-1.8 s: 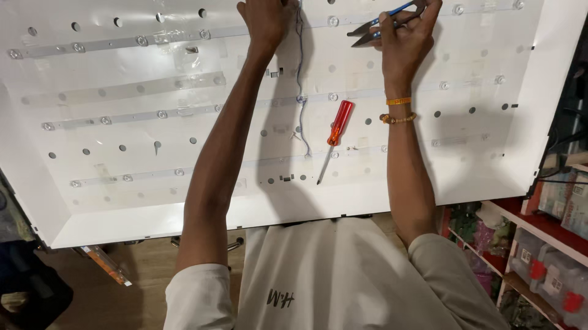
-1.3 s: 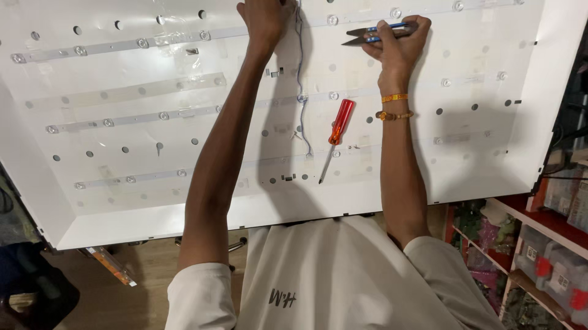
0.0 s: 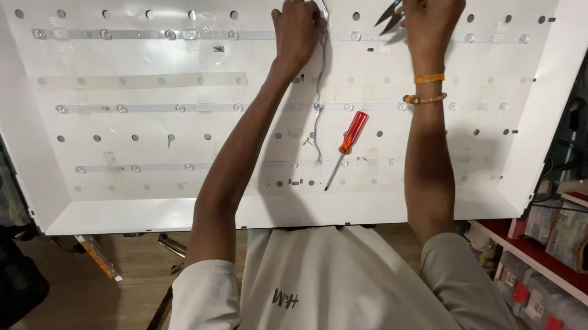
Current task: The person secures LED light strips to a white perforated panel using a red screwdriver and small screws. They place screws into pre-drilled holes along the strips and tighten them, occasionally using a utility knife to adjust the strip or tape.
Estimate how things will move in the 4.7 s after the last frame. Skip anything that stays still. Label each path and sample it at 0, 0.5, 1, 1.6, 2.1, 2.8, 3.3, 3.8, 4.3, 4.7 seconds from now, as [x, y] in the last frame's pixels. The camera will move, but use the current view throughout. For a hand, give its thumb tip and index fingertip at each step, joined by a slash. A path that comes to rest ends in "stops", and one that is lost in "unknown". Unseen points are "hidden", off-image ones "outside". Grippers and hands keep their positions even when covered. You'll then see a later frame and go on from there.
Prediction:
blue and black thread snips: [396, 11] [384, 4] outside [424, 124] [412, 151] [397, 169] stops
small white plastic support pin: [308, 141] [308, 141] [308, 141] [308, 141] [308, 141] [308, 141] [308, 141] [317, 157] [370, 85] [352, 74]
left hand: [315, 22]/[314, 23] [320, 20]/[313, 22] [314, 16]/[312, 13] [326, 91]/[326, 87] [341, 151]/[341, 147] [295, 169]/[295, 165] [235, 176]/[233, 172] [312, 180]/[311, 177] [342, 114]/[347, 93] [336, 103]/[344, 80]
right hand: outside outside outside [417, 114]/[442, 98] [404, 144]/[431, 130] [357, 206]/[363, 192] [327, 203]/[332, 193] [319, 197]/[319, 183] [368, 101]/[372, 98] [355, 81]/[359, 76]

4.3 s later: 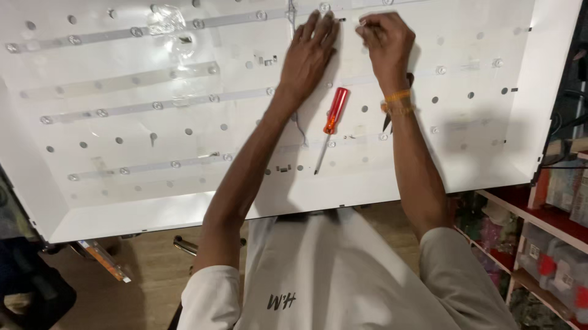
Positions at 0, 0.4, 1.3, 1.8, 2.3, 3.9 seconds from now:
red-handled screwdriver: [330, 127] [330, 127] [330, 127] [330, 127] [321, 124] outside
small white plastic support pin: [361, 24] [341, 9] outside outside stops
left hand: [333, 49]/[334, 22] [324, 38]/[329, 9] [330, 35]/[335, 4] [327, 33]/[327, 13] [321, 27]/[324, 16] [314, 4]/outside
right hand: [358, 26]/[361, 23] [341, 8]/outside outside [387, 17]/[393, 1] [315, 112]/[347, 71] outside

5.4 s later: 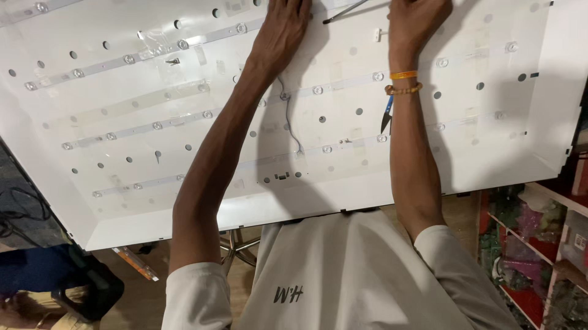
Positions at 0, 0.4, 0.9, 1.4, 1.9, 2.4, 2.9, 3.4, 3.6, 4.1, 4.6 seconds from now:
red-handled screwdriver: [366, 1] [362, 4] [378, 0] [414, 40] [353, 122] stops
small white plastic support pin: [379, 35] [379, 35] [379, 35] [379, 35] [379, 35] [379, 35] [379, 35] [363, 42] [339, 25] [323, 29] [327, 20]
left hand: [298, 15]/outside [293, 19]/outside [300, 16]/outside [327, 64]/[315, 28] [316, 47]/[315, 29] [314, 38]/[316, 18] [316, 34]/[312, 19] stops
right hand: outside/[408, 10] outside outside [433, 24]/outside [347, 108]/[356, 66] [339, 110]/[355, 69] [350, 110]/[349, 102] [362, 39]/[366, 30] [341, 24]/[344, 21] [333, 28]/[332, 18] [332, 25]/[332, 18]

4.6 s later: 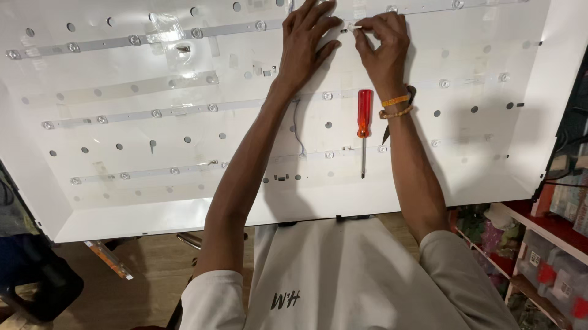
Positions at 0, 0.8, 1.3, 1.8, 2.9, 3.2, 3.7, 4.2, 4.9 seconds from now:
red-handled screwdriver: [364, 131] [364, 131] [364, 131] [364, 131] [420, 116] [422, 117] [408, 100] [442, 85] [432, 94]
small dark screw: hidden hidden hidden hidden [344, 107] [345, 108] [340, 92] [368, 68] [367, 74]
left hand: [338, 43]/[337, 20] [338, 35]/[336, 30] [333, 35]/[337, 25] [331, 40]/[332, 25] [332, 107]/[343, 104] [334, 110]/[343, 105] [330, 84]/[336, 94] [350, 18]/[363, 19] [352, 28]/[358, 29]
right hand: [355, 32]/[357, 25] [352, 32]/[352, 32] [348, 30]/[351, 23] [371, 99]/[375, 86] [431, 117]/[501, 113] [434, 117]/[505, 123] [410, 102]/[486, 87] [452, 87]/[520, 85] [438, 93]/[499, 93]

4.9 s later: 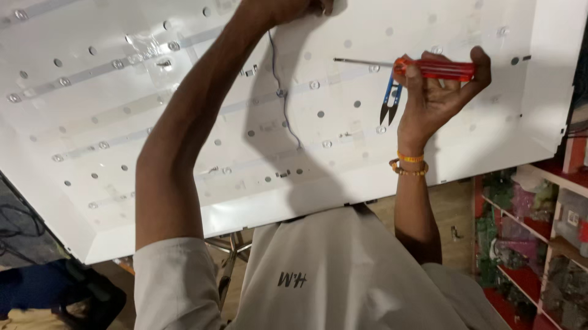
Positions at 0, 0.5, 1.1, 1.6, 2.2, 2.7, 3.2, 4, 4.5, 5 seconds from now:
red-handled screwdriver: [406, 68] [407, 63] [388, 42] [358, 23] [359, 26] [345, 13] [332, 30] [326, 13] [322, 3] [322, 2]
small dark screw: [336, 60] [339, 53] [328, 37] [313, 25] [316, 25] [303, 24] hidden hidden hidden hidden
left hand: [318, 14]/[325, 14] [325, 11]/[326, 16] [322, 3]/[327, 14] [320, 11]/[326, 13] [303, 1]/outside [310, 25]/[308, 14] [310, 26]/[309, 16] [307, 24]/[305, 15] [307, 24]/[303, 15] [314, 27]/[305, 16]
right hand: [412, 66]/[473, 56] [414, 65]/[473, 55] [386, 45]/[451, 28] [352, 26]/outside [354, 28]/[388, 7] [337, 12]/outside [320, 34]/[340, 18] unknown

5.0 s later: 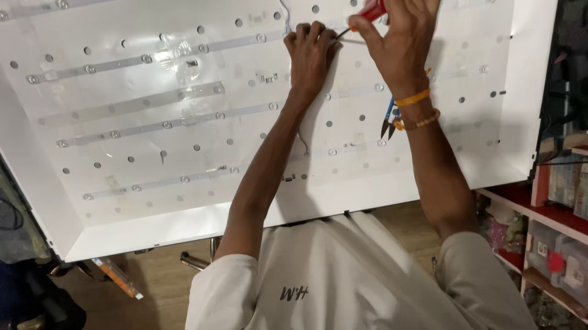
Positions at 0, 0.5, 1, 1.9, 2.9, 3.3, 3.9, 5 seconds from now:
red-handled screwdriver: [359, 22] [359, 21] [356, 23] [359, 30] [368, 21] [384, 47] [390, 51] [401, 89]
left hand: [338, 48]/[332, 38] [339, 47]/[333, 39] [337, 46]/[330, 38] [334, 48]/[331, 36] [359, 22]/[375, 3] [366, 37]/[383, 33] [364, 39]/[379, 37] [352, 69]/[356, 58]

